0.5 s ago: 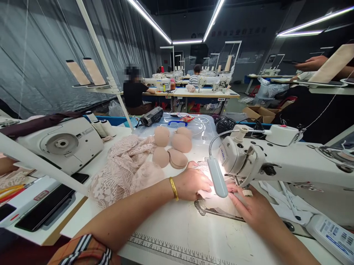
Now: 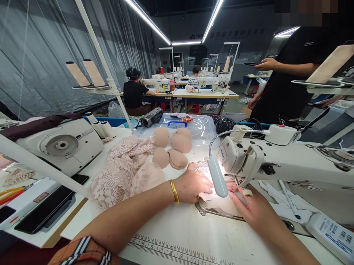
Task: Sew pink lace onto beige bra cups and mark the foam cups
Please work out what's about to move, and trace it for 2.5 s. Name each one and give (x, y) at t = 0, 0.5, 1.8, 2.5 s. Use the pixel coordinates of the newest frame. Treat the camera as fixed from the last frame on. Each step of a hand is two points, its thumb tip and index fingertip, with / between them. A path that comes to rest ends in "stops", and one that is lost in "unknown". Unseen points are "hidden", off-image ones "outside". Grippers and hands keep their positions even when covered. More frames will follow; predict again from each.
bra cup with pink lace: (216, 188) (213, 187) (209, 175) (200, 174)
sheer pink fabric piece: (148, 178) (148, 178) (148, 178) (155, 210)
left hand: (200, 194)/(206, 197) (199, 193)/(208, 194) (211, 191)/(207, 191) outside/(176, 244)

